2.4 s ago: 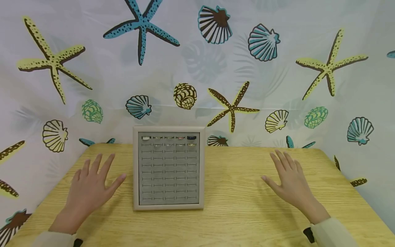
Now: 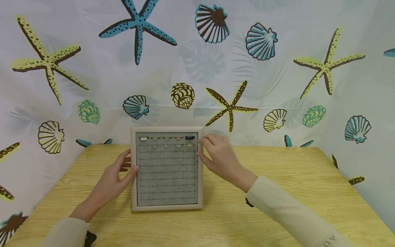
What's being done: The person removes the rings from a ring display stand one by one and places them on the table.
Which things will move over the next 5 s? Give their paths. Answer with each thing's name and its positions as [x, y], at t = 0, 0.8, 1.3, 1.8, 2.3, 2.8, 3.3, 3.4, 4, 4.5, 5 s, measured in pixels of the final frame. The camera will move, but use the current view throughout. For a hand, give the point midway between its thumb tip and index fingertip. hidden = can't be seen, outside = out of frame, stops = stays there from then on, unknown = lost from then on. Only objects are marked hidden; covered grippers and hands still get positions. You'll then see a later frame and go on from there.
gold ring: [189, 145] [190, 145] [189, 145] [190, 145] [190, 145] [189, 146] [188, 147] [191, 147] [213, 152] [222, 169] [225, 183]
right hand: [188, 145] [181, 144] [180, 144] [180, 144] [180, 144] [180, 145] [180, 145] [182, 145] [201, 150] [209, 165] [212, 178]

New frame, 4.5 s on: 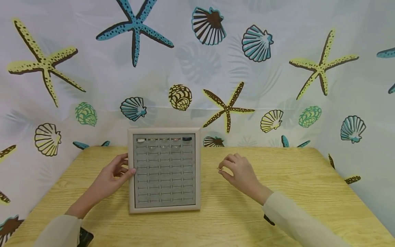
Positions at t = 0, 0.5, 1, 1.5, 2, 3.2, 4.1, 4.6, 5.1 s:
gold ring: [219, 169] [223, 184] [224, 188] stops
right hand: [207, 166] [210, 179] [211, 183] [211, 185] [211, 184] [208, 162] [192, 146] [184, 140] [179, 138]

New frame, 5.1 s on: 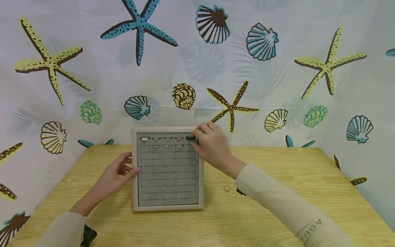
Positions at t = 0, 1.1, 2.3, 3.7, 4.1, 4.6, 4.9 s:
wide black ring: [190, 138] [190, 138] [191, 139] [215, 148] [225, 162] [231, 176] [233, 182]
right hand: [182, 138] [182, 137] [183, 138] [204, 146] [213, 159] [219, 172] [220, 177]

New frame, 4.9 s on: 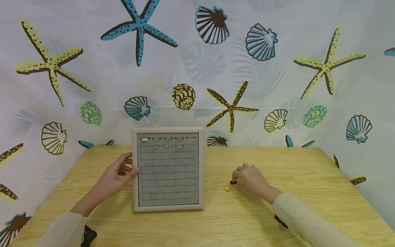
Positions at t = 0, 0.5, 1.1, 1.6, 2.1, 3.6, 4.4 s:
right hand: [220, 177] [221, 180] [221, 179] [220, 168] [212, 156] [176, 146] [171, 144]

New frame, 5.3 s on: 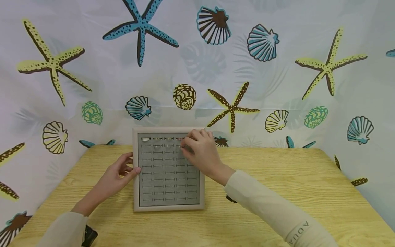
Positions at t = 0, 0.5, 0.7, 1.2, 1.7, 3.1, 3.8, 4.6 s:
thin silver ring: [181, 146] [181, 146] [184, 147] [200, 147] [216, 163] [224, 197] stops
right hand: [173, 145] [174, 145] [176, 145] [192, 146] [206, 160] [213, 191] [212, 191] [207, 166]

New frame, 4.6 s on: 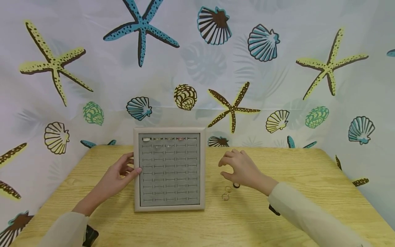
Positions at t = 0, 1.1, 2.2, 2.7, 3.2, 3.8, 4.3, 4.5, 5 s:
ring with pink stone: [181, 139] [181, 139] [181, 140] [181, 139] [181, 139] [182, 140] [193, 143] [201, 146] [223, 164]
right hand: [208, 166] [187, 139] [173, 137] [173, 137] [174, 139] [176, 139] [185, 142] [193, 145] [212, 161]

